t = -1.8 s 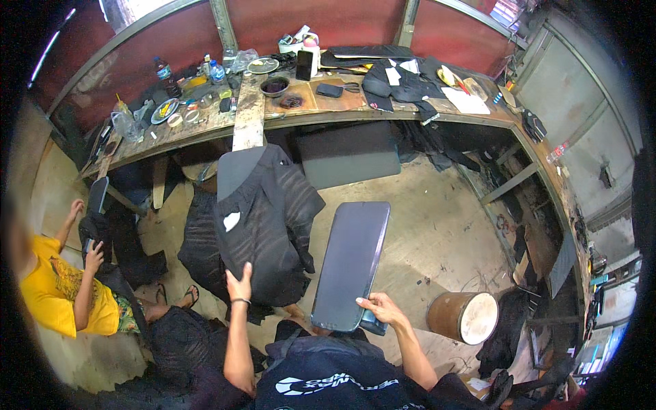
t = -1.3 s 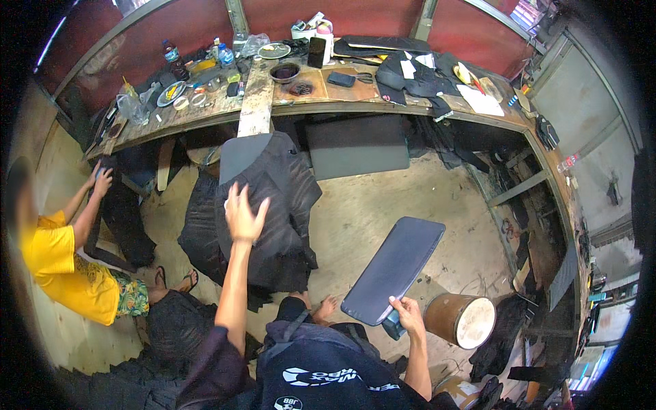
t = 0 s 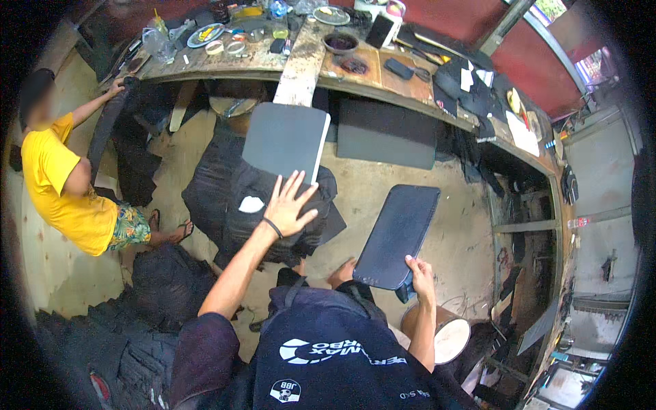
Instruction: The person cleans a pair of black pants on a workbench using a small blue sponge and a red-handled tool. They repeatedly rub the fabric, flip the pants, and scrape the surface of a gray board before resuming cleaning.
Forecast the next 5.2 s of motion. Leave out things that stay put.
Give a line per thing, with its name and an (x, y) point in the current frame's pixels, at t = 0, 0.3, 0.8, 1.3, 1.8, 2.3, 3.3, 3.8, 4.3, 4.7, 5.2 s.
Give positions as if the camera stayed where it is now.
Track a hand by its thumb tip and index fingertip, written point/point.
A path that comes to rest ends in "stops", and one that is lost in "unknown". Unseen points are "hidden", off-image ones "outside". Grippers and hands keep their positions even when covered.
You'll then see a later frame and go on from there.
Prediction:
black pants: (279, 213) (285, 212) (288, 173) (279, 174) (281, 172) (282, 170) (298, 177) (300, 162) (297, 157) (291, 160) (296, 145)
dark gray flat rounded board: (398, 236) (408, 246) (372, 235) (342, 189) hidden hidden hidden hidden hidden hidden hidden
blue sponge block: (406, 290) (416, 297) (388, 270) (359, 220) (336, 188) (344, 178) (332, 250) (349, 190) (350, 162) (343, 162) (280, 149)
left hand: (316, 212)/(319, 187) (295, 209)/(282, 179) (313, 118)/(294, 94) (280, 138)/(264, 117) (270, 116)/(248, 106) (293, 113)/(282, 91) (248, 240)/(250, 247) (281, 126)/(263, 125) (304, 116)/(292, 98) (302, 111)/(296, 113) (310, 111)/(290, 77)
right hand: (407, 257)/(400, 263) (418, 266)/(410, 271) (384, 239)/(381, 248) (346, 187)/(347, 198) (321, 157)/(335, 167) (336, 137)/(346, 153) (314, 222)/(315, 234) (340, 159)/(350, 177) (340, 133)/(347, 145) (334, 132)/(341, 144) (273, 165)/(277, 136)

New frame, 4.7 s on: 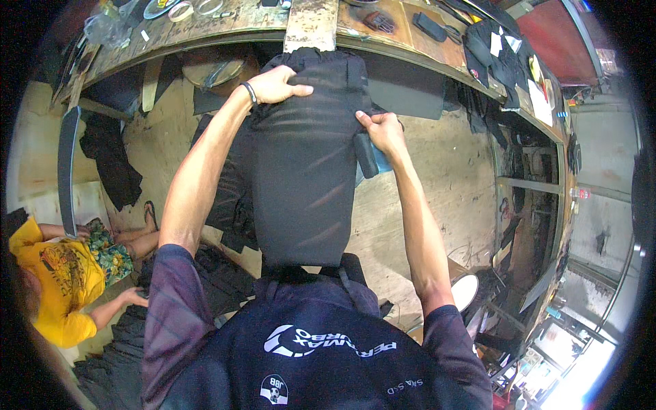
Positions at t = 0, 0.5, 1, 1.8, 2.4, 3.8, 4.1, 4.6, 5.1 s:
black pants: (305, 159) (307, 136) (307, 135) (308, 147) (291, 153) (295, 184) (292, 180) (297, 166) (310, 147)
blue sponge block: (372, 155) (296, 160) (283, 173) (292, 233) (301, 163) (283, 297) (287, 290) (293, 270) (371, 231)
left hand: (315, 94)/(301, 92) (321, 87)/(285, 41) (322, 82)/(278, 69) (317, 80)/(275, 71) (304, 84)/(260, 74) (298, 83)/(254, 71) (299, 77)/(246, 51) (305, 85)/(268, 45) (291, 238)/(286, 237)
right hand: (358, 117)/(366, 130) (289, 181)/(289, 143) (280, 188)/(283, 162) (287, 245)/(280, 210) (297, 214)/(305, 189) (276, 305)/(268, 278) (274, 291)/(274, 265) (290, 281)/(291, 261) (369, 215)/(377, 210)

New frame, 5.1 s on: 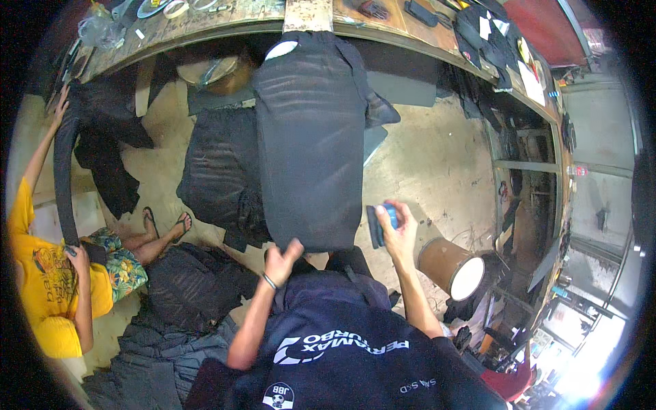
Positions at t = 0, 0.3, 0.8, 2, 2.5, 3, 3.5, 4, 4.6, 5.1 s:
black pants: (311, 143) (320, 156) (312, 151) (300, 156) (314, 177) (295, 176) (267, 177) (331, 245) (411, 260) (387, 166)
blue sponge block: (381, 223) (355, 220) (318, 197) (352, 234) (379, 282) (376, 202) (359, 173) (396, 280) (437, 300) (411, 224)
left hand: (299, 237)/(294, 236) (304, 269)/(303, 271) (299, 121)/(254, 85) (253, 108)/(234, 104) (264, 227)/(264, 212) (259, 217)/(237, 199) (252, 157)/(221, 138) (345, 312)/(334, 299) (413, 275)/(412, 259) (377, 149)/(369, 144)
right hand: (378, 208)/(385, 202) (344, 213)/(361, 197) (310, 214)/(318, 184) (345, 214)/(372, 189) (367, 269)/(378, 252) (354, 164)/(350, 165) (338, 139)/(339, 143) (383, 250)/(381, 260) (452, 281)/(436, 288) (423, 208)/(419, 209)

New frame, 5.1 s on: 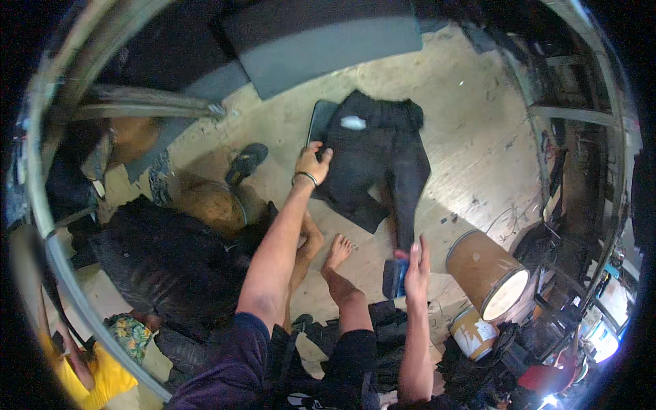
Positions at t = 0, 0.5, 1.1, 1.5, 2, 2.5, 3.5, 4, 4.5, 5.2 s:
black pants: (374, 154) (309, 187) stops
dark gray flat rounded board: (320, 123) (308, 143) (308, 150) (295, 177) (285, 301) (156, 308) (142, 333) (154, 328) (181, 363) (182, 337)
blue sponge block: (396, 278) (396, 302) (395, 324) (395, 335) (421, 313) (335, 39) hidden hidden hidden hidden
left hand: (331, 150)/(320, 141) (310, 187)/(296, 174) (318, 186)/(300, 174) (292, 204)/(284, 205) (201, 377)/(204, 370) (162, 369)/(161, 364) (174, 343)/(126, 327) (175, 358)/(136, 347) (136, 345)/(104, 324) (80, 225)/(69, 207)
right hand: (417, 245)/(416, 238) (394, 303)/(392, 307) (384, 305)/(384, 305) (405, 314)/(398, 321) (432, 264)/(414, 247) outside (53, 108)/(61, 86) unknown

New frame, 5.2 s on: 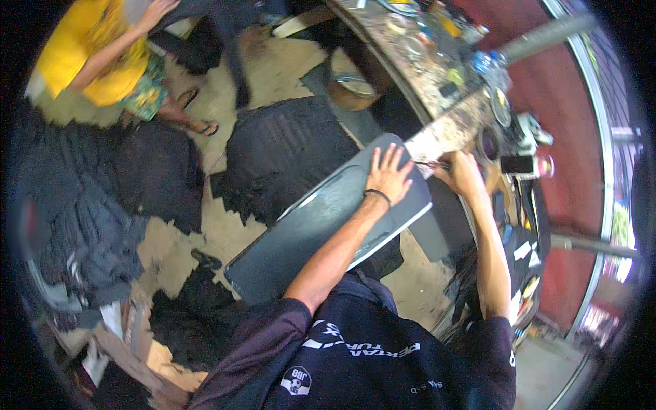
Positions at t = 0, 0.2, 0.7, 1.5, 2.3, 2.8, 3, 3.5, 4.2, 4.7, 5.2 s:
red-handled screwdriver: (435, 165) (437, 165) (438, 163) (427, 166) (427, 162) hidden hidden hidden (437, 215) (459, 213) (463, 208)
left hand: (409, 182)/(410, 161) (411, 181)/(411, 161) (407, 181)/(409, 157) (409, 165)/(410, 160) (397, 153)/(399, 142) (400, 151)/(396, 144) (399, 149)/(395, 142) (396, 153)/(392, 148) (394, 153)/(382, 153) (393, 144)/(381, 145) (416, 121)/(404, 106)
right hand: (436, 169)/(441, 160) (439, 169)/(443, 162) (438, 165)/(445, 162) (424, 163)/(428, 161) (408, 137)/(410, 138) (404, 130)/(405, 124) (407, 125)/(409, 123) (439, 152)/(439, 145) (429, 217)/(424, 211) (452, 217)/(447, 212) (455, 216)/(451, 209)

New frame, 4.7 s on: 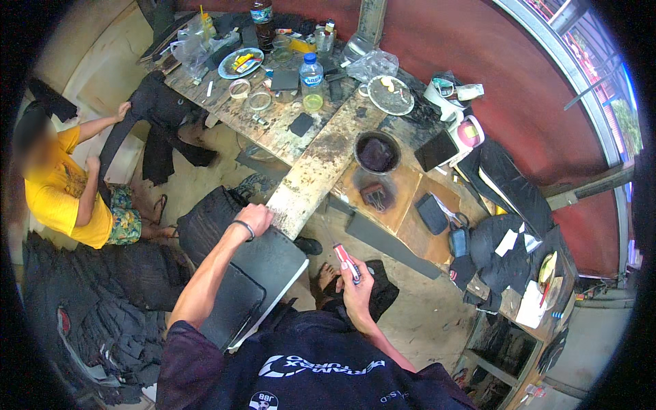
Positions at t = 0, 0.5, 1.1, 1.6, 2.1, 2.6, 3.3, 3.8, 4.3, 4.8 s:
dark gray flat rounded board: (231, 302) (231, 302) (227, 301) (247, 283) (263, 269) stops
red-handled screwdriver: (344, 259) (352, 251) (258, 280) (206, 324) (225, 345) (215, 341) (202, 337) (203, 337) (221, 311) (241, 281)
left hand: (270, 211)/(262, 216) (276, 180)/(264, 170) (240, 305)/(206, 292) (231, 323)/(202, 301) (235, 335)/(216, 315) (234, 329)/(232, 323) (231, 329)/(227, 324) (224, 331)/(221, 329) stops
right hand: (343, 264)/(344, 257) (350, 260)/(350, 251) (258, 291)/(261, 282) (210, 331)/(210, 318) (226, 350)/(228, 342) (214, 346)/(230, 345) (209, 348)/(208, 341) (203, 350)/(210, 340) (209, 341)/(212, 334) (243, 284)/(248, 284)

